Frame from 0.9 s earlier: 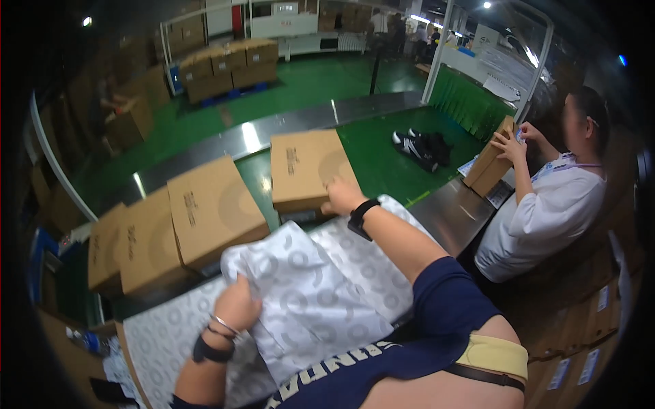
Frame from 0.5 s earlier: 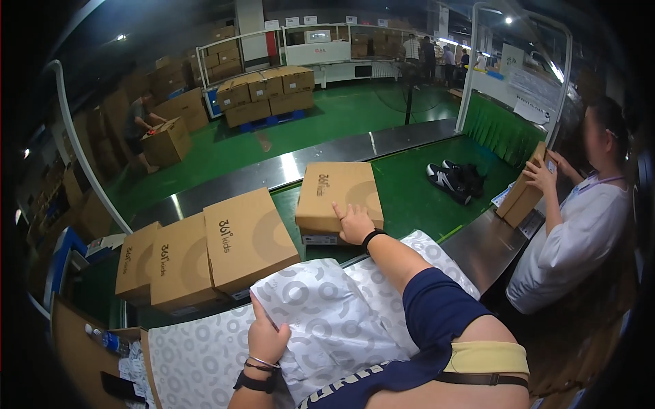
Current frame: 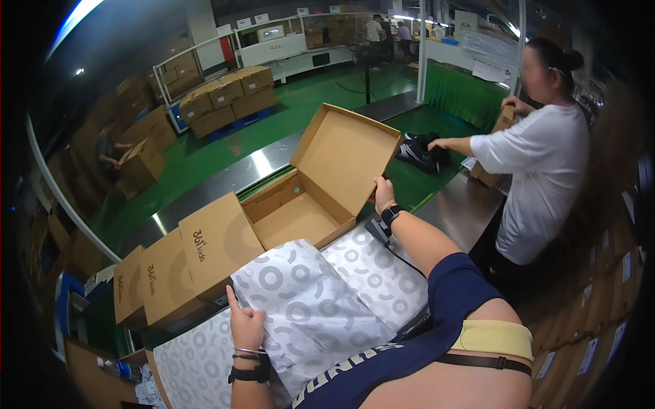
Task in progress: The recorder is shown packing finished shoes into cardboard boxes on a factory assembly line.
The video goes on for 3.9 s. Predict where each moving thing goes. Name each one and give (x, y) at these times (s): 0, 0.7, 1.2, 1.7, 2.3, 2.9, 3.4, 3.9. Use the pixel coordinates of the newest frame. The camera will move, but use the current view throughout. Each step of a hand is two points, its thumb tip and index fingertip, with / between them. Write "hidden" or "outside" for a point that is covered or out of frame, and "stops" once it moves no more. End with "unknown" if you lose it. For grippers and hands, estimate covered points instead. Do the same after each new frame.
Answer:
brown 361 kids shoebox: (312, 199) (309, 201) (309, 201) (309, 201) (309, 201) (309, 201) (294, 211) (328, 192)
shoes wrapped in patterned tissue paper: (302, 307) (303, 294) (286, 213) (291, 217) (291, 217) (291, 217) hidden hidden
left hand: (260, 313)/(224, 288) (280, 330)/(253, 296) (269, 230)/(258, 221) (149, 291)/(155, 285) (169, 276)/(174, 274) (139, 312)/(141, 309) (259, 236)/(255, 235) (310, 254)/(295, 231)
right hand: (372, 177)/(370, 175) (356, 317)/(343, 281) (309, 240)/(304, 222) (365, 284)/(354, 254) (367, 282)/(358, 251) (368, 272)/(362, 247) (337, 243)/(320, 218) (422, 173)/(434, 170)

